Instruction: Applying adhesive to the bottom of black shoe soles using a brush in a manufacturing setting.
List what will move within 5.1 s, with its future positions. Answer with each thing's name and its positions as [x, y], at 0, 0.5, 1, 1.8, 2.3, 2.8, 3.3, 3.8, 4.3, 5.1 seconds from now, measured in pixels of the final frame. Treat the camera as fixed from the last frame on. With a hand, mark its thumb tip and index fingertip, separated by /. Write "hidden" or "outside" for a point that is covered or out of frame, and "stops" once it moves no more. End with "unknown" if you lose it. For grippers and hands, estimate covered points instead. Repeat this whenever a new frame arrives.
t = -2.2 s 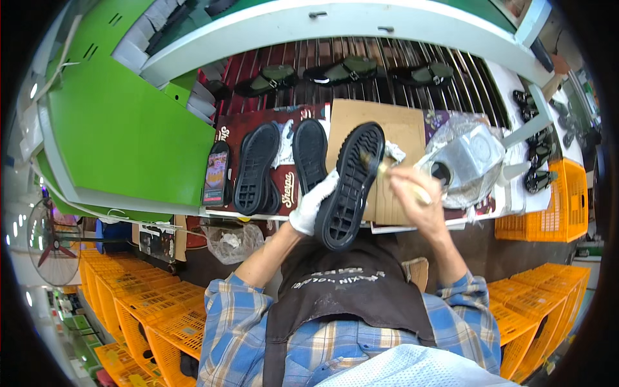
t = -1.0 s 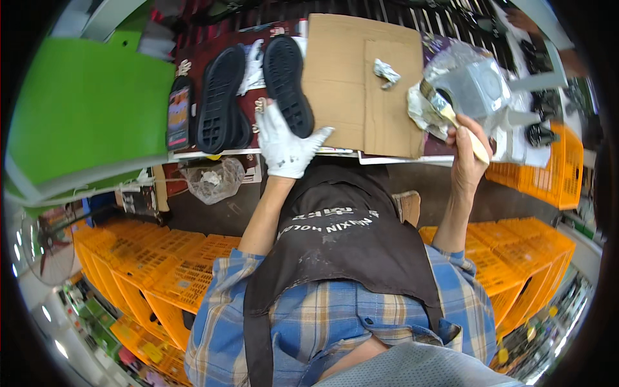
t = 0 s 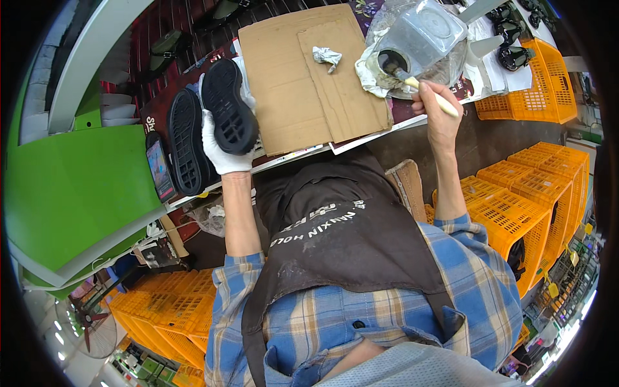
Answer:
wooden-handled glue brush: [422, 88] [443, 112] [400, 88] [337, 150] [323, 150] [375, 104] [349, 102] [267, 174] [276, 128] [315, 108]
black rubber shoe sole: [228, 106] [316, 112] [347, 133] [297, 118] [316, 148] [297, 150] [237, 141] [260, 130] [299, 131] [264, 137]
left hand: [202, 116]/[225, 97] [277, 110]/[331, 108] [299, 120]/[357, 127] [258, 91]/[313, 88] [289, 96]/[336, 121] [288, 109]/[327, 140] [311, 120]/[298, 71] [284, 128]/[300, 95] [333, 147]/[343, 125] [245, 120]/[273, 109]
right hand: [424, 86]/[420, 83] [450, 113]/[445, 105] [415, 94]/[405, 84] [351, 148]/[339, 142] [339, 141]/[326, 137] [397, 106]/[385, 101] [386, 125]/[366, 90] [271, 189]/[265, 171] [286, 136]/[272, 124] [335, 113]/[319, 110]

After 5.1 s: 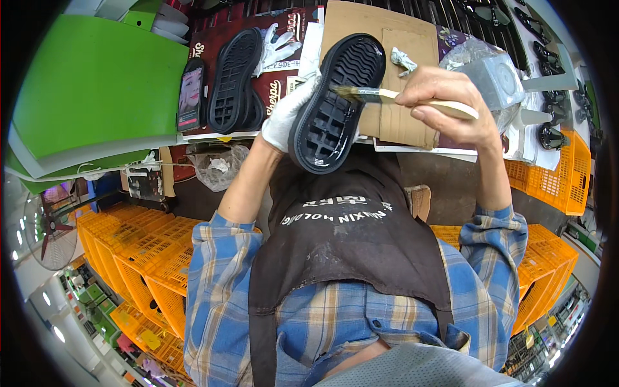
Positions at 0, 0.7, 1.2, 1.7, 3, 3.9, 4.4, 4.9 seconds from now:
wooden-handled glue brush: [401, 99] [427, 70] [411, 71] [411, 106] [412, 97] [421, 87] [360, 161] [396, 111]
black rubber shoe sole: [337, 103] [349, 108] [336, 88] [309, 66] [291, 69] [342, 115] [330, 103] [330, 95]
left hand: [316, 80]/[345, 83] [330, 94]/[354, 90] [307, 84]/[341, 88] [291, 66]/[309, 52] [343, 117]/[342, 93] [321, 107]/[342, 93] [301, 93]/[332, 98] [309, 98]/[325, 86]
right hand: [417, 112]/[404, 101] [420, 69]/[418, 66] [412, 61]/[405, 62] [412, 102]/[408, 104] [453, 76]/[427, 82] [413, 79]/[412, 81] [361, 182]/[354, 171] [393, 108]/[385, 112]

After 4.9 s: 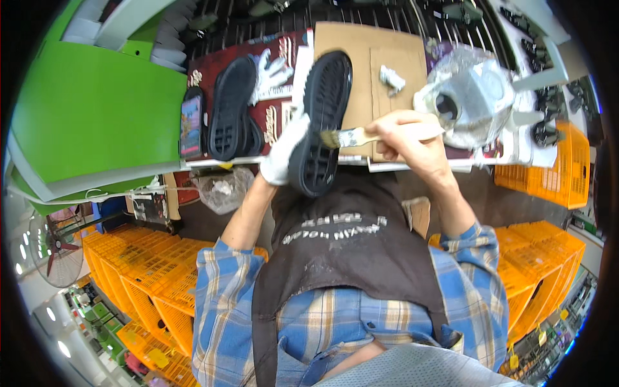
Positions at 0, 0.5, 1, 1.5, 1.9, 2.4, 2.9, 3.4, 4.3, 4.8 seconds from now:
wooden-handled glue brush: [382, 134] [465, 112] [460, 114] [423, 110] [408, 108] [404, 106] [403, 110] [405, 108] [464, 119] [465, 120]
black rubber shoe sole: [322, 121] [332, 97] hidden hidden hidden hidden hidden hidden hidden hidden
black rubber shoe sole: [231, 107] [231, 107] [231, 107] [231, 107] [231, 107] [231, 107] [231, 107] [231, 107] [224, 89] [253, 107]
left hand: [303, 126]/[318, 112] [297, 104]/[345, 98] unknown
right hand: [379, 132]/[372, 136] [487, 121]/[475, 114] [483, 122]/[470, 115] [452, 116]/[438, 109] [433, 109]/[418, 102] [428, 107]/[414, 101] [425, 108]/[411, 103] [426, 106]/[412, 101] [473, 128]/[469, 114] [458, 108]/[458, 112]

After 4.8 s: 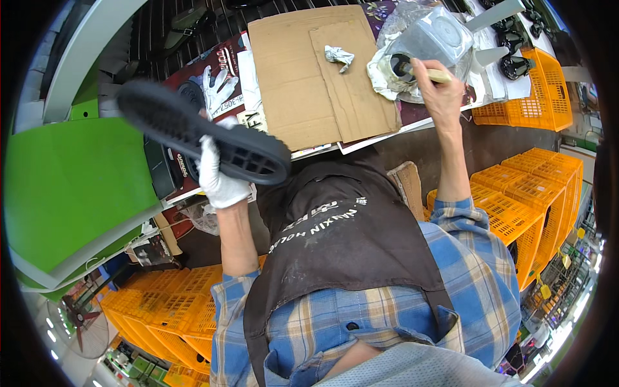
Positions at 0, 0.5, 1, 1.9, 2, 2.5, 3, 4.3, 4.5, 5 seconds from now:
wooden-handled glue brush: [426, 73] [427, 95] [443, 114] [356, 147] [350, 150] [333, 157] [378, 114] [277, 157] [287, 110] [324, 94]
black rubber shoe sole: [203, 134] [319, 103] [352, 113] [320, 105] [318, 108] [328, 150] [309, 148] [294, 117] [316, 134] [274, 137]
left hand: [199, 148]/[207, 118] [287, 93]/[332, 85] [317, 98]/[367, 106] [264, 81]/[334, 81] [262, 82]/[327, 82] [298, 94]/[337, 113] [290, 100]/[323, 141] [327, 132]/[324, 97] [338, 175]/[343, 140] [240, 122]/[273, 114]
right hand: [414, 62]/[416, 66] [431, 95]/[427, 90] [454, 119]/[448, 108] [367, 148]/[353, 141] [362, 149]/[348, 144] [350, 147]/[332, 144] [395, 119]/[382, 112] [286, 167]/[266, 156] [295, 116]/[281, 112] [340, 103]/[322, 96]

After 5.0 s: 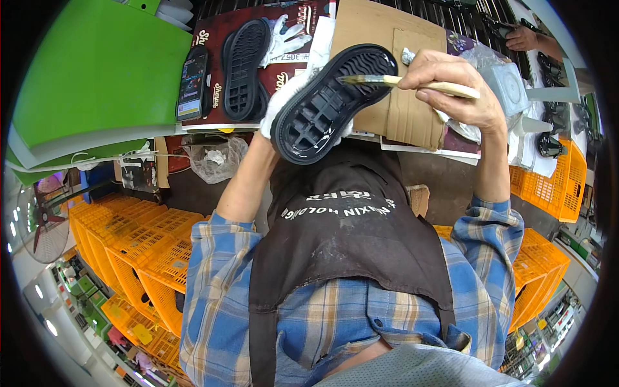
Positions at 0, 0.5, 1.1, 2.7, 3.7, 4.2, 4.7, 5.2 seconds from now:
wooden-handled glue brush: [408, 83] [428, 71] [414, 91] [427, 92] [445, 102] [433, 96] [424, 105] [373, 129]
black rubber shoe sole: [332, 103] [334, 116] [341, 93] [331, 137] [305, 55] [334, 127] [337, 118] [329, 111]
left hand: [308, 73]/[345, 80] [311, 88]/[343, 89] [338, 97]/[329, 62] [317, 74]/[345, 57] [345, 112]/[345, 79] [306, 86]/[347, 107] [320, 93]/[338, 85] [303, 86]/[336, 97]
right hand: [419, 97]/[406, 84] [425, 78]/[421, 68] [411, 84]/[404, 88] [422, 82]/[415, 86] [476, 101]/[454, 100] [432, 107]/[426, 93] [420, 91]/[413, 99] [378, 143]/[371, 130]

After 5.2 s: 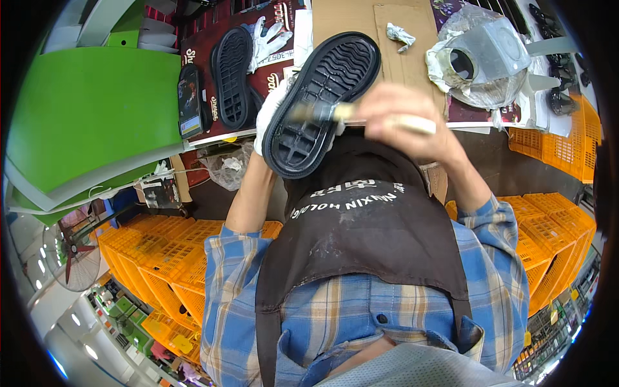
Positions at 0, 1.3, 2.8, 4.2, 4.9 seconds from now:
wooden-handled glue brush: [360, 115] [377, 77] [464, 77] [479, 101] [476, 87]
black rubber shoe sole: [319, 104] [323, 89] hidden hidden hidden
black rubber shoe sole: [233, 77] [233, 77] [233, 77] [364, 65] [405, 96]
left hand: [288, 84]/[323, 88] [295, 80]/[325, 83] [279, 81]/[236, 64] [320, 52]/[378, 52] [369, 68]/[423, 95]
right hand: [369, 129]/[358, 118] [380, 94]/[373, 78] [481, 87]/[472, 72] [485, 106]/[483, 100] [490, 98]/[482, 83]

